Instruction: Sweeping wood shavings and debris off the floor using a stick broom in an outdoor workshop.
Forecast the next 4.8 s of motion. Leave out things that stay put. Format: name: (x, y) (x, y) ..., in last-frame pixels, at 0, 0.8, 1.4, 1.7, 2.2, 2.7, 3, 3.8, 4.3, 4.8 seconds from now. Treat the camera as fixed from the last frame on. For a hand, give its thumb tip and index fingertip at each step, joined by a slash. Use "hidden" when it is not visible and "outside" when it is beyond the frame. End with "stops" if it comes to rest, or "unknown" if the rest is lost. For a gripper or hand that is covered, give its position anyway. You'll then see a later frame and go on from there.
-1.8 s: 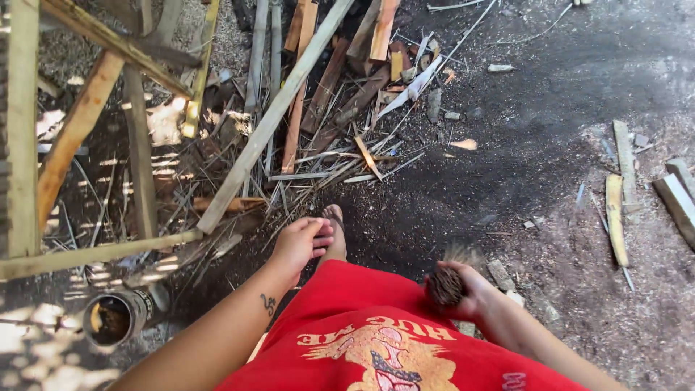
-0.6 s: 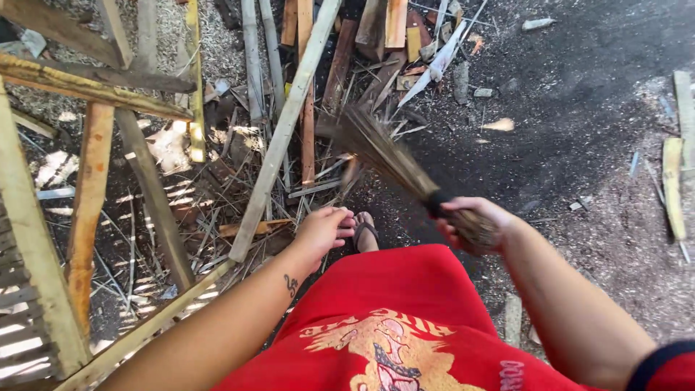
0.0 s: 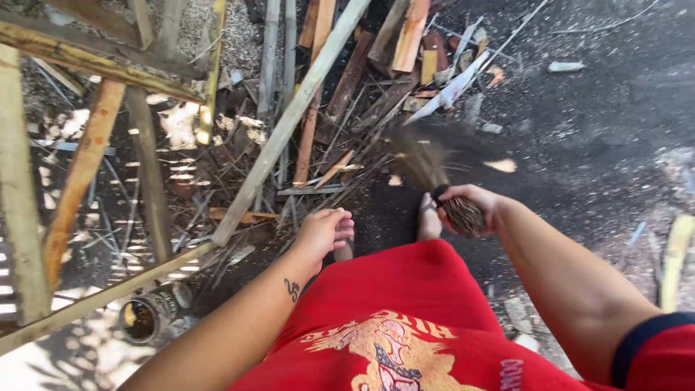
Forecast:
stick broom: (434, 182) (503, 107) (534, 160) (410, 196) (414, 239) (397, 247) (414, 360) (337, 352) (279, 381) outside
left hand: (340, 212)/(348, 218) (420, 190)/(428, 196) (382, 225)/(392, 227) (346, 273)/(358, 274) (308, 317)/(320, 315) (344, 320)/(356, 315) (350, 336)/(354, 328) outside outside outside
right hand: (453, 194)/(450, 207) (502, 127)/(504, 137) (518, 158)/(516, 167) (449, 213)/(442, 223) (406, 236)/(405, 245) (426, 285)/(435, 300) (392, 357)/(402, 370) (354, 382)/(368, 390) (280, 373)/(289, 386) outside

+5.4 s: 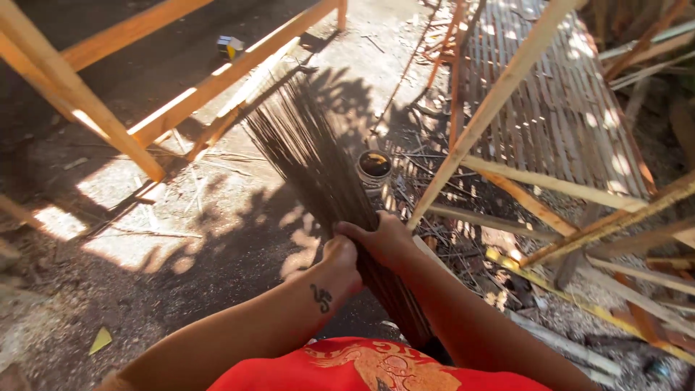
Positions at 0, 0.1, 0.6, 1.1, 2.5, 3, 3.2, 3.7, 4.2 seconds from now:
stick broom: (347, 217) (340, 215) (317, 242) (317, 263) (332, 270) (305, 273) (304, 274) (294, 300) (306, 243)
left hand: (335, 226)/(360, 234) (329, 229)/(355, 234) (306, 257)/(331, 274) (305, 265)/(309, 298) (339, 284)/(358, 303) (308, 289)/(342, 300) (302, 292)/(335, 302) (261, 284)/(279, 302) (243, 226)/(253, 239)
right hand: (343, 228)/(368, 228) (340, 224)/(364, 226) (340, 225)/(344, 249) (349, 251)/(342, 286) (356, 260)/(357, 289) (335, 260)/(337, 294) (341, 255)/(342, 291) (386, 325)/(390, 336) (329, 274)/(336, 276)

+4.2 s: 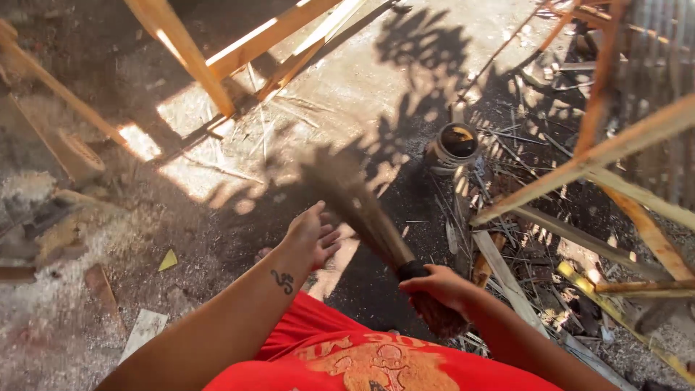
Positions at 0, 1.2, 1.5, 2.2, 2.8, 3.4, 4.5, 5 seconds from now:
stick broom: (382, 239) (323, 113) (202, 98) (255, 41) (247, 62) outside outside outside
left hand: (318, 205)/(324, 218) (164, 136)/(179, 142) (177, 99)/(190, 104) (194, 66)/(209, 71) (186, 51)/(201, 57) (179, 11)/(189, 11) outside (243, 5)/(250, 1)
right hand: (403, 285)/(408, 284) (300, 118)/(298, 120) (221, 96)/(228, 106) (257, 43)/(263, 49) (243, 65)/(249, 77) outside outside outside

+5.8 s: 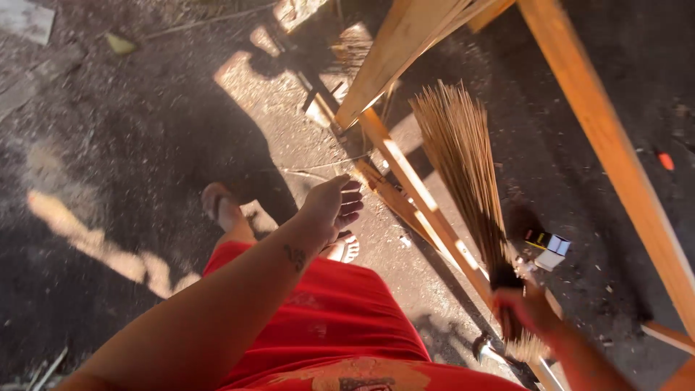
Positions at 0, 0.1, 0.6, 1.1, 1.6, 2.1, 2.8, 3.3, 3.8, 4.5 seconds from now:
stick broom: (480, 212) (489, 238) (342, 247) outside (146, 32) (233, 45) outside outside outside outside
left hand: (346, 177)/(360, 187) (336, 169)/(350, 180) (160, 111)/(182, 126) (139, 66)/(165, 79) outside outside outside outside outside outside
right hand: (493, 295)/(497, 305) (484, 331)/(485, 327) (353, 215)/(347, 228) (231, 11)/(229, 30) outside/(127, 5) (237, 20)/(241, 52) outside outside outside outside

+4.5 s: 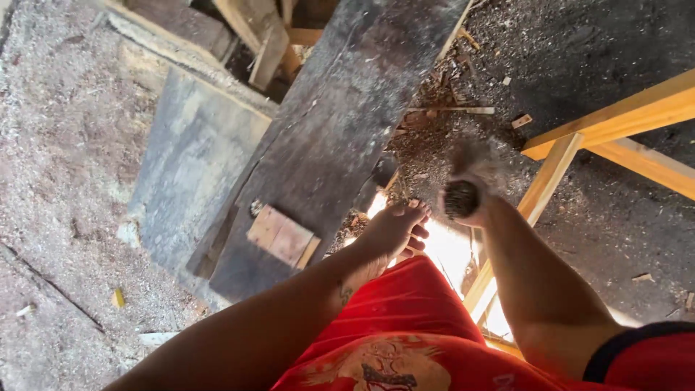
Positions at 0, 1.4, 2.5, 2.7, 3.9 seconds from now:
stick broom: (465, 182) (517, 52) (478, 172) (447, 198) outside
left hand: (420, 211)/(426, 224) (456, 123)/(462, 139) (404, 144)/(418, 154) (370, 171)/(389, 181) outside
right hand: (461, 182)/(457, 194) (500, 53)/(503, 61) (480, 205)/(484, 216) (433, 212)/(437, 219) outside

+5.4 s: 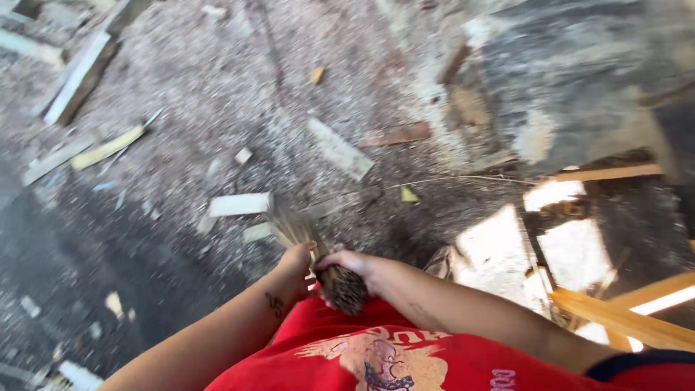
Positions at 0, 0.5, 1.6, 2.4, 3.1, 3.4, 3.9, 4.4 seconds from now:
stick broom: (315, 255) (370, 166) (333, 205) (298, 197) (294, 48) outside outside outside
flat whitish plank with angled end: (341, 149) (341, 149) (341, 149) (341, 149) (341, 149) (381, 54) outside outside
long dark stick: (271, 49) (271, 49) (271, 49) (271, 49) (271, 49) (271, 49) outside outside
left hand: (316, 242)/(315, 255) (292, 232)/(302, 239) (284, 201)/(287, 215) (267, 230)/(286, 233) (207, 83)/(224, 91) (211, 31)/(225, 40) outside outside
right hand: (321, 264)/(322, 284) (369, 177)/(366, 192) (365, 225)/(358, 245) (310, 220)/(313, 234) (317, 33)/(312, 49) (285, 22)/(279, 41) outside outside

